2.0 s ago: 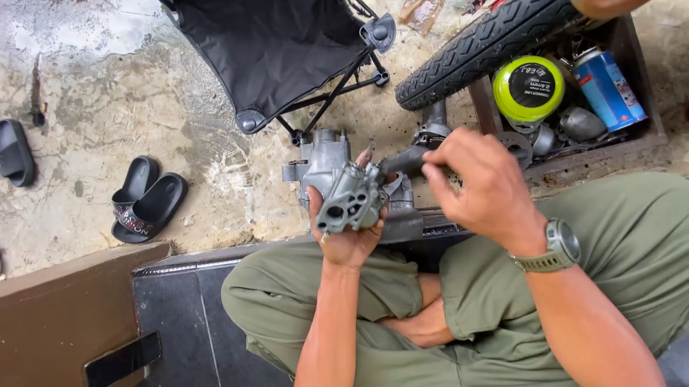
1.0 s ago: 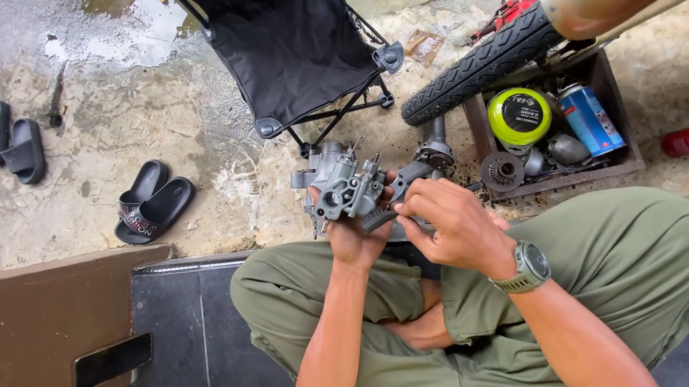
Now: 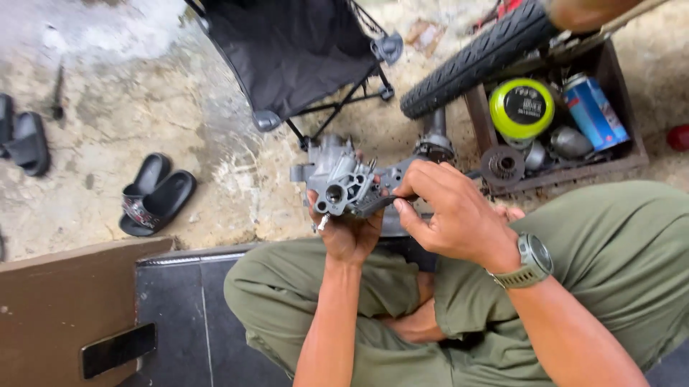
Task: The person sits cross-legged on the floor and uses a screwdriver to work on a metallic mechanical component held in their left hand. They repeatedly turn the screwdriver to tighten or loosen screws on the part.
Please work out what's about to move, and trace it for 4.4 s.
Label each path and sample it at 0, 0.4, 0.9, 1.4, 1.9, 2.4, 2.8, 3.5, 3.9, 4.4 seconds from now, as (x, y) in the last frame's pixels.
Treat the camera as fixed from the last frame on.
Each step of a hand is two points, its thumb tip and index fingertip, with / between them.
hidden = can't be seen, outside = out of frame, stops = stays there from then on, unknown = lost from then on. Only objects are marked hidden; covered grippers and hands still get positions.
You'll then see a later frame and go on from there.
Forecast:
gray metal carburetor: (347, 189) (353, 198) (364, 209) (355, 185) (363, 179) (368, 190) (358, 195) (355, 191) (358, 197) (363, 198)
black cleaning brush: (392, 198) (426, 195) (438, 223) (412, 182) (399, 174) (400, 203) (415, 175) (413, 167) (426, 182) (410, 229)
left hand: (306, 192)/(360, 159) (305, 203)/(374, 172) (323, 209)/(391, 193) (322, 187)/(358, 174) (331, 184)/(362, 167) (336, 189)/(369, 177) (333, 190)/(360, 181) (326, 194)/(354, 178) (316, 194)/(364, 184) (315, 197)/(382, 179)
right hand: (396, 196)/(404, 203) (432, 199)/(435, 196) (445, 225)/(440, 224) (418, 183)/(414, 186) (404, 177)/(398, 174) (406, 208)/(402, 202) (417, 179)/(419, 183) (420, 173)/(421, 173) (433, 188)/(430, 187) (418, 229)/(418, 226)

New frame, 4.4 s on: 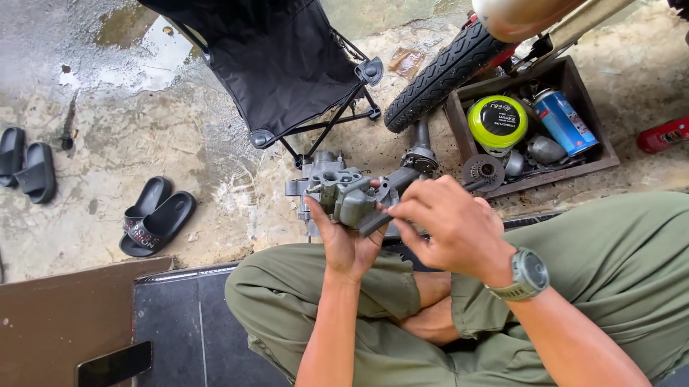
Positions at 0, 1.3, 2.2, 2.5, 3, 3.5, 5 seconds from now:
gray metal carburetor: (348, 198) (320, 200) (320, 204) (318, 202) (334, 203) (344, 196) (338, 201)
black cleaning brush: (388, 217) (398, 181) (405, 173) stops
left hand: (303, 197)/(365, 181) (287, 213)/(347, 181) (292, 233)/(342, 179) (289, 227)/(336, 177) (297, 215)/(347, 180) (315, 202)/(344, 176) (302, 217)/(344, 180)
right hand: (395, 217)/(395, 215) (392, 193)/(390, 183) (413, 177)/(411, 169) (404, 181)/(400, 175) (389, 187)/(401, 195) (392, 186)/(394, 193) (407, 177)/(407, 179)

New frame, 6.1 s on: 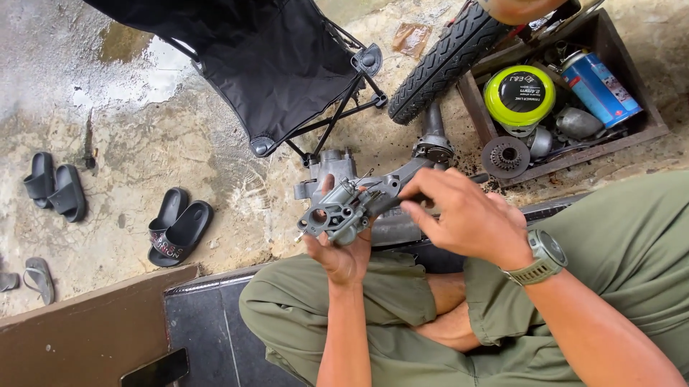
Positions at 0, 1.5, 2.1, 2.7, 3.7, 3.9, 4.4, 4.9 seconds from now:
gray metal carburetor: (338, 213) (350, 227) (354, 224) (356, 215) (364, 204) (357, 201) (347, 204) (359, 211)
black cleaning brush: (398, 200) (404, 186) (415, 191) (411, 192) (418, 204) (412, 205) (400, 223) (420, 203)
left hand: (301, 238)/(329, 179) (301, 249)/(345, 183) (305, 255)/(336, 191) (308, 240)/(332, 177) (322, 213)/(334, 171) (313, 217)/(317, 178) (322, 219)/(319, 181) (352, 230)/(336, 189)
right hand: (407, 205)/(403, 203) (390, 196)/(387, 201) (391, 198)/(399, 214) (392, 189)/(396, 207) (412, 186)/(398, 199) (400, 191)/(395, 204) (387, 215)/(386, 222) (394, 201)/(394, 203)

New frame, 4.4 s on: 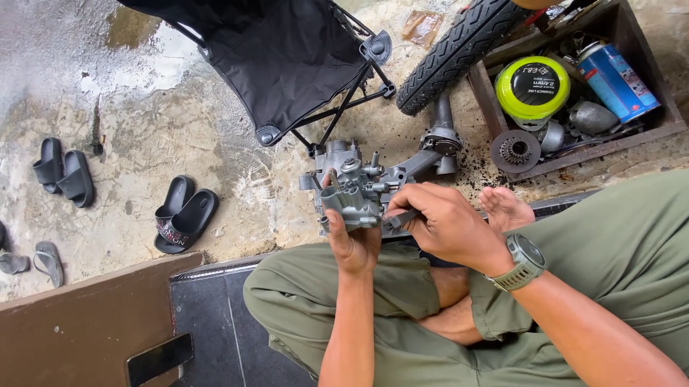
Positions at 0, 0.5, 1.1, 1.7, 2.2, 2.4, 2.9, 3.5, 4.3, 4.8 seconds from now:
gray metal carburetor: (353, 197) (365, 204) (377, 206) (381, 207) (361, 214) (365, 216) (375, 224) (382, 223) (378, 223) (370, 221)
black cleaning brush: (407, 217) (428, 197) (419, 212) (434, 166) (412, 192) (409, 189) (412, 194) (407, 203) (432, 187) (406, 215)
left hand: (327, 211)/(325, 173) (357, 223)/(342, 181) (376, 217)/(367, 182) (338, 205)/(358, 183) (314, 208)/(347, 183) (316, 206)/(353, 189) (327, 201)/(365, 195) (336, 198)/(375, 193) (332, 204)/(370, 197) (324, 206)/(359, 196)
right hand: (393, 209)/(392, 215) (401, 194)/(401, 197) (402, 189)/(420, 209) (425, 170)/(414, 184) (408, 202)/(402, 192) (421, 200)/(396, 181) (423, 193)/(412, 190) (417, 204)/(409, 203) (443, 184)/(441, 185) (420, 212)/(414, 214)

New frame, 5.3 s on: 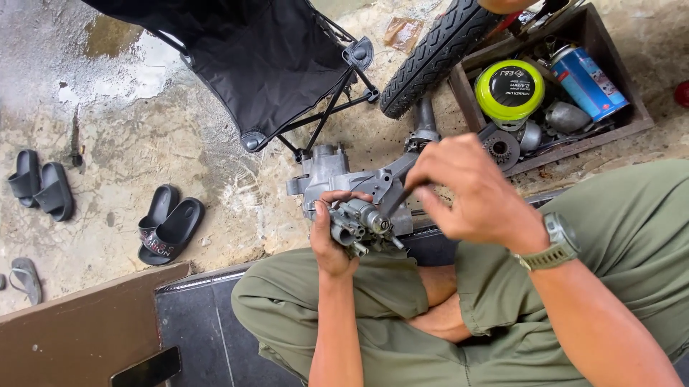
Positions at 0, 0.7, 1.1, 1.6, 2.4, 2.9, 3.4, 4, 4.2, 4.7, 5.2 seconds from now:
gray metal carburetor: (360, 226) (363, 229) (363, 231) (366, 247) (340, 245) (326, 227) stops
black cleaning brush: (405, 193) (398, 197) (405, 198) (426, 203) (384, 251) (363, 220) (359, 210) (352, 207) (343, 218) stops
left hand: (314, 204)/(345, 196) (318, 203)/(348, 194) (314, 207)/(344, 194) (317, 221)/(350, 206) (293, 238)/(327, 206) (289, 218)/(314, 200) (292, 210)/(321, 197) (293, 214)/(322, 201) stops
right hand: (416, 189)/(410, 192) (408, 192)/(405, 194) (418, 192)/(411, 193) (441, 199)/(440, 199) (393, 252)/(384, 248) (372, 221)/(364, 215) (365, 212)/(358, 209) (352, 204)/(352, 204) (345, 216)/(343, 214) (344, 217)/(341, 218) (347, 217)/(347, 216)

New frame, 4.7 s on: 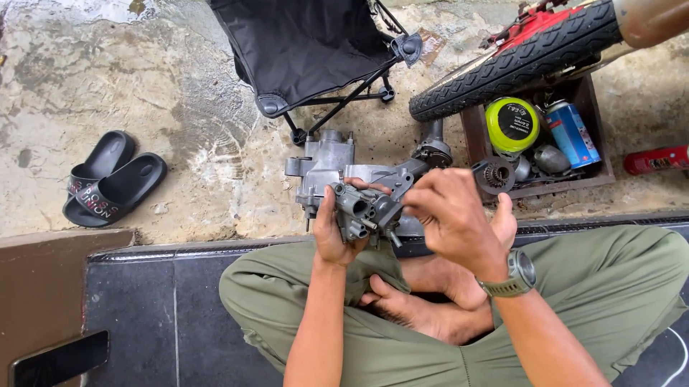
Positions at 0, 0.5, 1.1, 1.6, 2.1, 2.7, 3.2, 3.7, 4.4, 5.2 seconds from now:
gray metal carburetor: (364, 212) (366, 214) (365, 213) (363, 210) (367, 212) (364, 208) (363, 203) (360, 193) (374, 191) (392, 193)
black cleaning brush: (402, 205) (403, 206) (406, 210) (406, 208) (408, 209) (467, 177) (459, 175) (462, 178) (461, 196) (471, 195)
left hand: (325, 187)/(363, 185) (325, 186)/(365, 186) (327, 185)/(365, 183) (325, 184)/(363, 181) (330, 182)/(367, 180) (326, 183)/(359, 178) (329, 180)/(361, 172) (322, 181)/(354, 168) (337, 186)/(347, 169) (361, 180)/(368, 168)
right hand: (403, 204)/(400, 206) (407, 205)/(405, 204) (406, 213)/(411, 210) (407, 211)/(412, 209) (411, 209)/(412, 208) (474, 182)/(469, 171) (465, 177)/(453, 171) (467, 181)/(456, 171) (461, 200)/(457, 191) (457, 194)/(456, 196)

